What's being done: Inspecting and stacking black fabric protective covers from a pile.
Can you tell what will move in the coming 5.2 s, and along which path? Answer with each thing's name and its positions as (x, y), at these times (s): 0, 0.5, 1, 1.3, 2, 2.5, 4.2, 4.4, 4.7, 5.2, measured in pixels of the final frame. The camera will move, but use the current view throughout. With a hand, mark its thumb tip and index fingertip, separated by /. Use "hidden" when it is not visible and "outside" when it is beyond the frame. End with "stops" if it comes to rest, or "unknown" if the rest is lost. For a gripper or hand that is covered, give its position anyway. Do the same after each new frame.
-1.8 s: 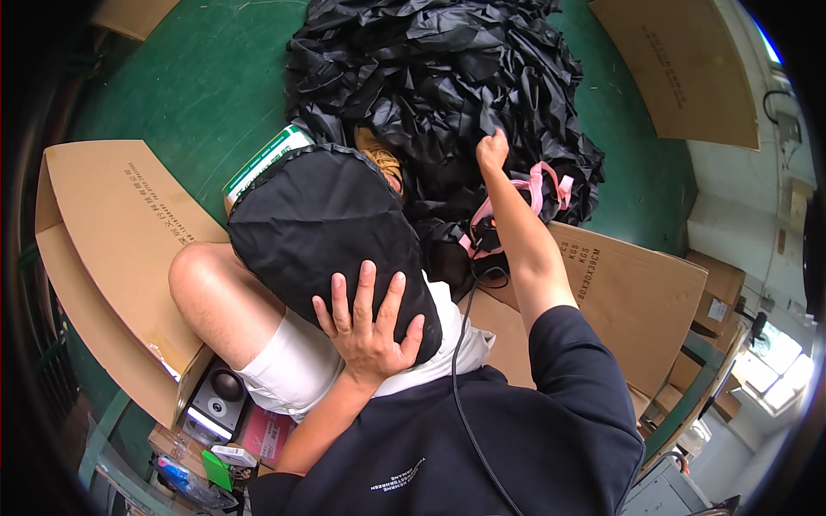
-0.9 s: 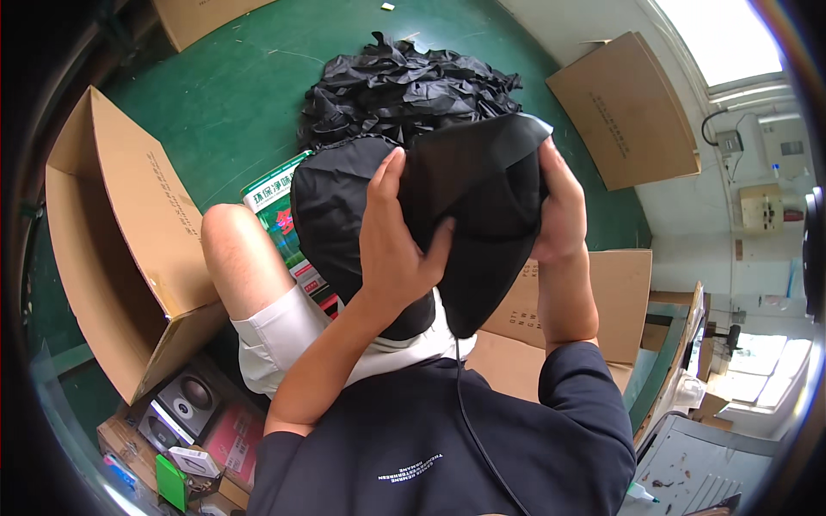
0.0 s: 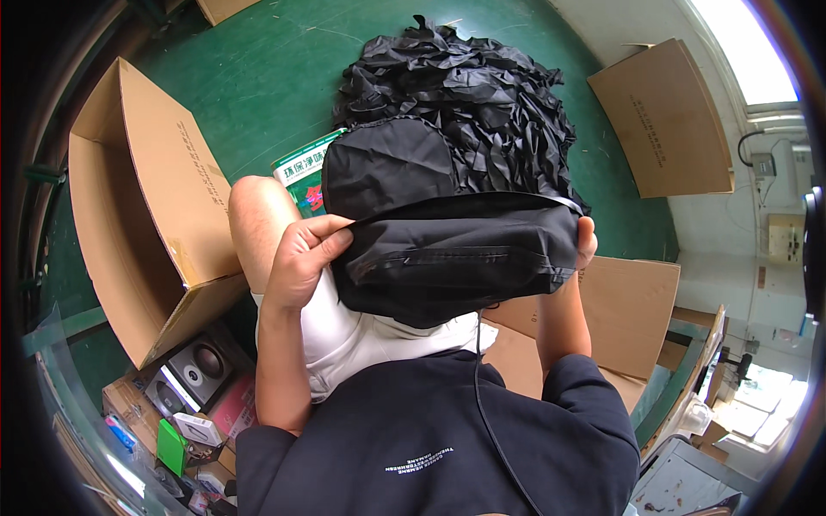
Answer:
black fabric cover: (454, 255) (436, 201) (398, 175) (399, 208) (423, 181) stops
black fabric cover: hidden hidden hidden hidden hidden (457, 235) (358, 266) (405, 261) (438, 278) (397, 249)
left hand: (341, 236)/(355, 228) (284, 212)/(321, 175) (301, 151)/(297, 145) (315, 186)/(307, 183) (387, 211)/(359, 180) (436, 236)/(428, 197) (371, 248)/(353, 214) (387, 259)/(387, 219) (394, 251)/(371, 193) (347, 245)/(347, 195)
right hand: (585, 221)/(545, 205) (556, 202)/(515, 167) (440, 112)/(427, 111) (441, 156)/(436, 161) (450, 204)/(450, 208) (461, 228)/(466, 226) (395, 261)/(407, 200) (400, 263)/(415, 188) (422, 247)/(393, 228) (413, 231)/(407, 217)

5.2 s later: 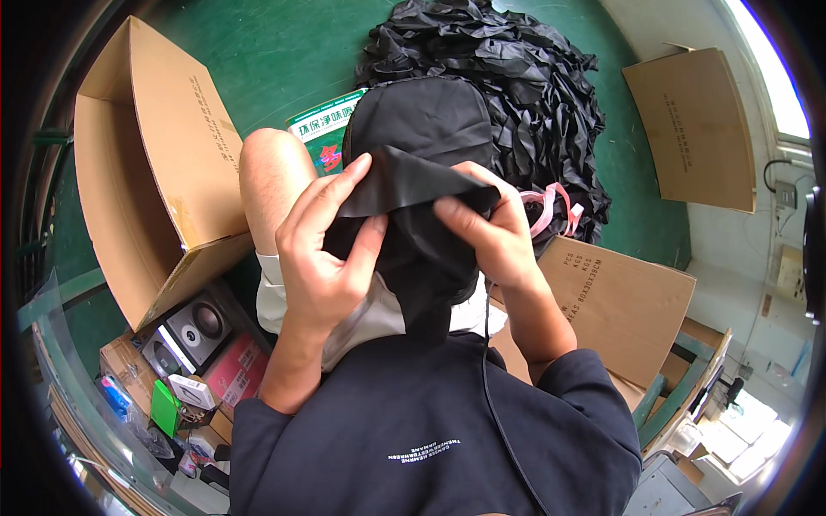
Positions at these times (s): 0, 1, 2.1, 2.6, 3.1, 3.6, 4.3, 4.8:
black fabric cover: (416, 226) (445, 259) (428, 162) (429, 179) (417, 183) (435, 184) (424, 161) (424, 161)
left hand: (360, 215)/(365, 160) (316, 314)/(348, 264) (326, 119)/(347, 109) (347, 156)/(348, 149) (357, 202)/(339, 193) (423, 152)/(390, 105) (440, 210)/(416, 152) (430, 226)/(399, 172)
right hand: (436, 207)/(430, 191) (554, 212)/(515, 190) (489, 93)/(477, 86) (499, 157)/(500, 147) (471, 207)/(485, 203) (482, 196)/(488, 192) (476, 165)/(479, 168) (466, 157)/(479, 145)

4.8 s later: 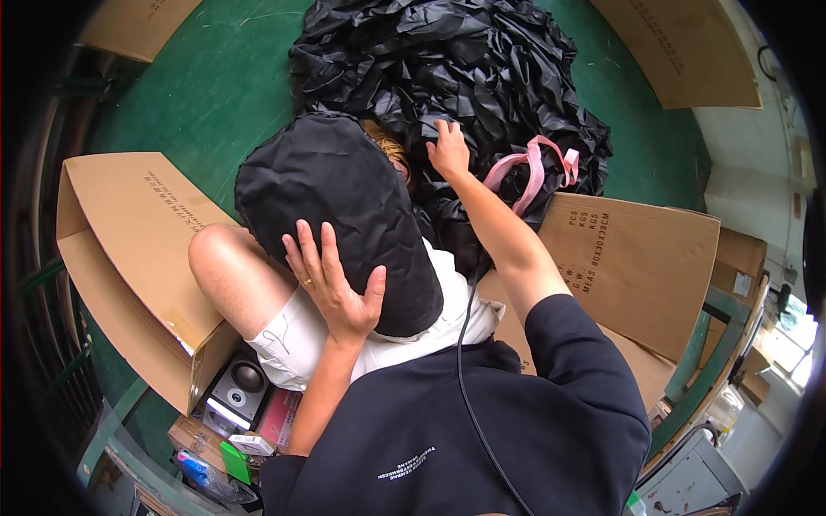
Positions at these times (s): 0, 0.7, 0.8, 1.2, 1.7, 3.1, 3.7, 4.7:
black fabric cover: (436, 134) (476, 97) (506, 115) (390, 236) (310, 323) (319, 335) (329, 336) (351, 340)
left hand: (380, 267)/(327, 226) (396, 261)/(352, 217) (395, 262)/(358, 223) (331, 252)/(368, 246) (242, 288)/(245, 259) (231, 331)/(248, 315) (214, 329)/(246, 322) (230, 364)/(262, 342)
right hand: (431, 143)/(439, 125) (500, 59)/(499, 58) (510, 46)/(505, 56) (455, 350)/(474, 348) (416, 380)/(385, 346) (391, 297)/(362, 284) (454, 311)/(408, 273) (521, 263)/(481, 205)

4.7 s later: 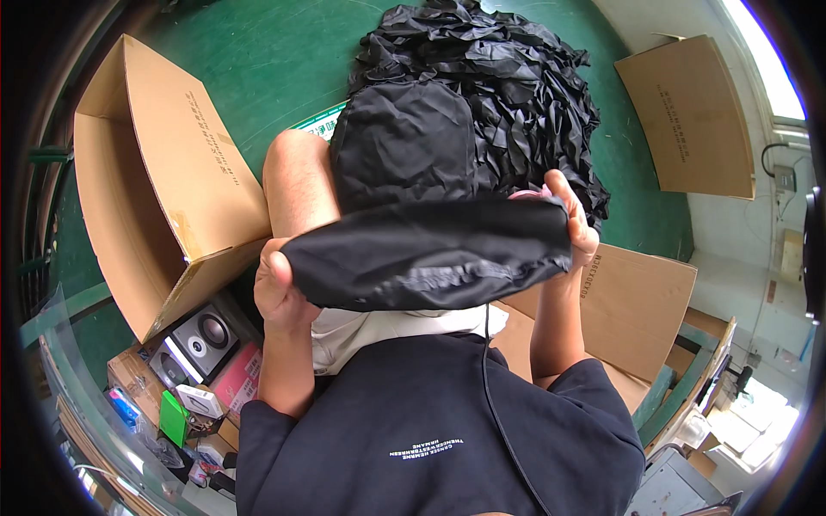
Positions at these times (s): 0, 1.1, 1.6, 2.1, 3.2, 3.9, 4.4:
black fabric cover: (429, 254) (416, 91) (414, 169) (416, 191) (423, 195) (413, 175) (413, 175)
left hand: (265, 261)/(316, 246) (287, 92)/(315, 56) (347, 141)/(316, 127) (365, 206)/(328, 177) (424, 129)/(400, 86) (392, 130)/(364, 90) (415, 249)/(353, 189)
right hand: (568, 228)/(544, 184) (515, 117)/(542, 43) (486, 141)/(494, 116) (490, 191)/(506, 172) (480, 198)/(492, 180) (395, 167)/(413, 115) (445, 192)/(436, 158)

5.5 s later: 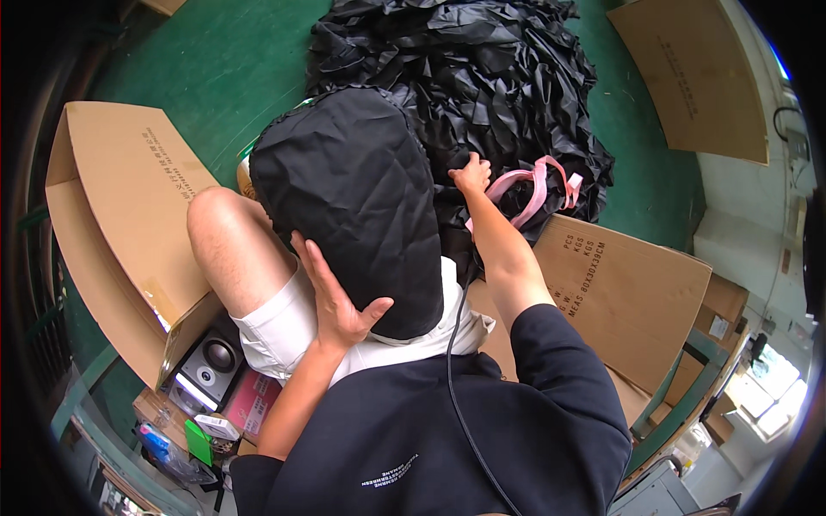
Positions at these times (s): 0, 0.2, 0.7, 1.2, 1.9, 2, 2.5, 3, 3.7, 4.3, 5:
black fabric cover: (457, 161) (456, 163) (481, 127) (485, 232) (358, 239) (363, 256) (332, 319) (322, 375) (345, 268) (345, 200) (369, 209)
right hand: (451, 172)/(472, 154) (453, 168)/(465, 164) (507, 126)/(514, 137) (619, 174)/(556, 136) (370, 295)/(375, 235) (438, 240)/(420, 222) (507, 252)/(477, 217) (366, 353)/(331, 284) (508, 191)/(455, 162) (413, 49)/(405, 60) (426, 106)/(418, 104)

